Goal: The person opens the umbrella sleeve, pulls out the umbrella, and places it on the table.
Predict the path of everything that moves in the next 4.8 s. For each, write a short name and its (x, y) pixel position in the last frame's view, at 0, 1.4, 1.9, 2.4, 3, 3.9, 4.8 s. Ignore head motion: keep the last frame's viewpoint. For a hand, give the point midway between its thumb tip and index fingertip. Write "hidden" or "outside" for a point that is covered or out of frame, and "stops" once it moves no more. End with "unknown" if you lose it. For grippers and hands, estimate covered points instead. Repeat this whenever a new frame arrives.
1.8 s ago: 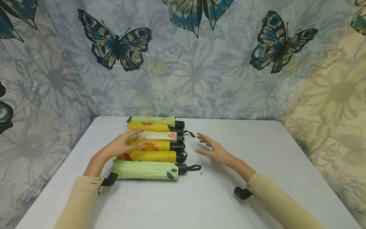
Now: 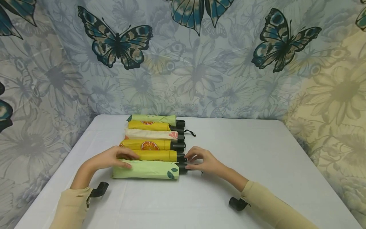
black folded umbrella with yellow tip: (182, 169) (182, 168) (183, 168) (183, 168) (184, 167) (189, 166) (193, 164)
right hand: (191, 164) (187, 170) (187, 170) (188, 169) (192, 167) (204, 163) (216, 159)

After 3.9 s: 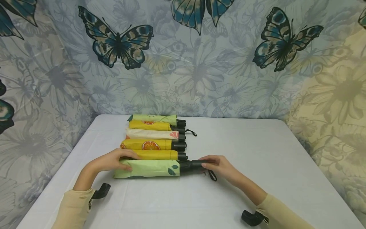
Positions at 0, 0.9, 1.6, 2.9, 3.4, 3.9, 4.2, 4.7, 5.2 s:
black folded umbrella with yellow tip: (190, 166) (194, 164) (198, 163) (212, 165) (225, 165) (233, 164) (236, 164) stops
right hand: (205, 163) (217, 159) (222, 158) (250, 158) (262, 159) (272, 161) stops

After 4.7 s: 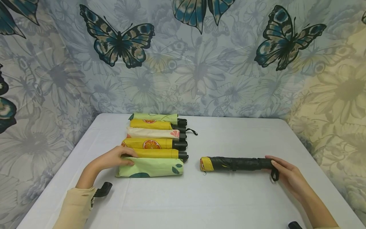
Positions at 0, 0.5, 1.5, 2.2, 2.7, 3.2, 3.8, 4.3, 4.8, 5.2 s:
left hand: (141, 163) (141, 163) (141, 162) (141, 162) (141, 162) (141, 163) (142, 161) (142, 150) stops
right hand: (274, 160) (274, 161) (272, 161) (269, 165) (271, 168) (272, 168) (272, 164) (271, 159) (266, 151) (258, 146)

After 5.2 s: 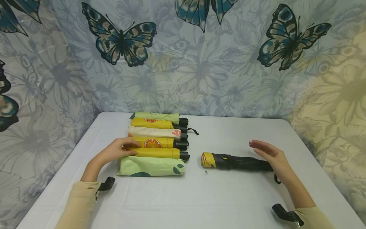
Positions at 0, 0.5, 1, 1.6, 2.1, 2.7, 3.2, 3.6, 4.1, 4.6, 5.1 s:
right hand: (260, 146) (239, 142) (221, 140) (204, 142) (195, 146) (188, 152) (186, 155) (186, 156) (186, 156) (187, 155) (191, 151)

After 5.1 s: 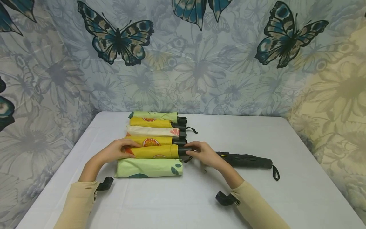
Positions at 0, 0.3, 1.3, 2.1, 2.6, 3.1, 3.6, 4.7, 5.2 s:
black folded umbrella with green tip: (184, 151) (185, 150) (193, 148) (197, 146) (198, 146) (201, 146) (207, 146) (225, 143) (232, 143)
right hand: (190, 150) (195, 147) (210, 142) (216, 140) (219, 139) (228, 138) (238, 136) (261, 137) (269, 139)

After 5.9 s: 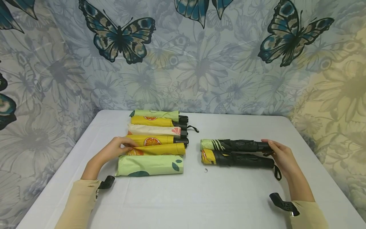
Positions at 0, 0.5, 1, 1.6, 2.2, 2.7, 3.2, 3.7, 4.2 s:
left hand: (140, 149) (140, 149) (140, 149) (141, 149) (139, 141) (135, 137) (137, 138) stops
right hand: (270, 141) (270, 143) (270, 144) (270, 141) (264, 135) (256, 132) (241, 130) (225, 127) (210, 130)

